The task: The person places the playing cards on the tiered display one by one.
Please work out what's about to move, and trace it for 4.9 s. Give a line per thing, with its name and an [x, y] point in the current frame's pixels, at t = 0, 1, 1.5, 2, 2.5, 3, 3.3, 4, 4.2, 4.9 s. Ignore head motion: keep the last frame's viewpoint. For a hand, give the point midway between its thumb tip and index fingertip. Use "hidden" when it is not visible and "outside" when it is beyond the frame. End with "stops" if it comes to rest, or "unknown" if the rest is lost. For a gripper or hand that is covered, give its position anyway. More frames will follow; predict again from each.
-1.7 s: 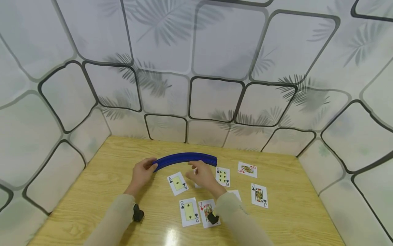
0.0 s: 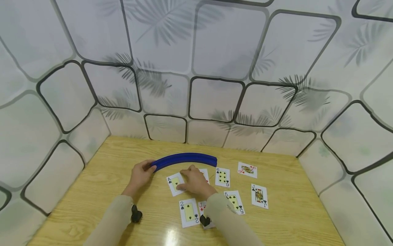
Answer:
ace of spades playing card: [176, 184] [176, 184] [177, 183] [178, 183] [178, 183] [179, 182] [180, 180] [178, 176] [176, 174] [172, 165]
right hand: [178, 179] [177, 179] [179, 179] [179, 179] [180, 178] [183, 173] [184, 171] [183, 169] [182, 166] [177, 159]

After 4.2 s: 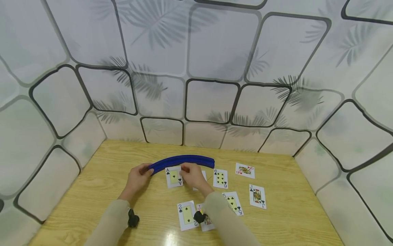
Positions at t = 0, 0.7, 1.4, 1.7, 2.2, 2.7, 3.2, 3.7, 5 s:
ace of spades playing card: [174, 176] [169, 168] [162, 158] [160, 157] stops
right hand: [179, 169] [175, 161] [167, 152] [164, 151] [162, 151] [162, 151] [161, 151] [161, 151] [168, 151]

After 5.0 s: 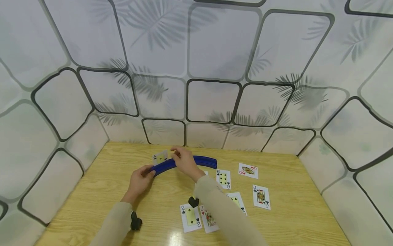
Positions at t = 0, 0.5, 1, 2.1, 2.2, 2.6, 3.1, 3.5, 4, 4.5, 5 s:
ten of diamonds playing card: [206, 174] [206, 174] [206, 174] [206, 174] [206, 174] [199, 182] [199, 181] [199, 180] [199, 180] [198, 180] [197, 177]
right hand: [170, 152] [185, 156] [199, 162] [205, 174] [205, 174] [204, 176] [203, 176] [203, 175] [203, 173] [205, 171] [203, 167]

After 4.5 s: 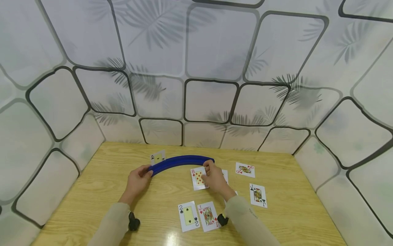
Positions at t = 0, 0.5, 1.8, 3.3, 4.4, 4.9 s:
ten of diamonds playing card: [199, 178] [198, 176] [185, 168] [169, 165] [161, 163] [160, 163]
right hand: [202, 171] [201, 167] [189, 162] [174, 160] [165, 159] [164, 159]

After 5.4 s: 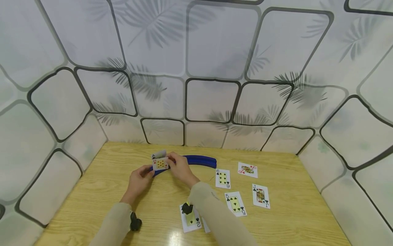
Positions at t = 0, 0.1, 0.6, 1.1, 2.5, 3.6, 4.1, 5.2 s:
right hand: [165, 159] [165, 159] [166, 157] [166, 159] [170, 158] [204, 156] [216, 161] [226, 174]

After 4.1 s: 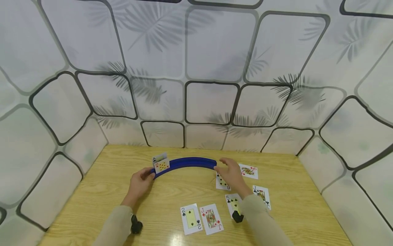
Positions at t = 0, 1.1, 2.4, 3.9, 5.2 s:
six of spades playing card: [222, 182] [223, 180] [224, 180] [211, 169] [192, 158]
right hand: [217, 163] [226, 176] [226, 176] [216, 162] [199, 152]

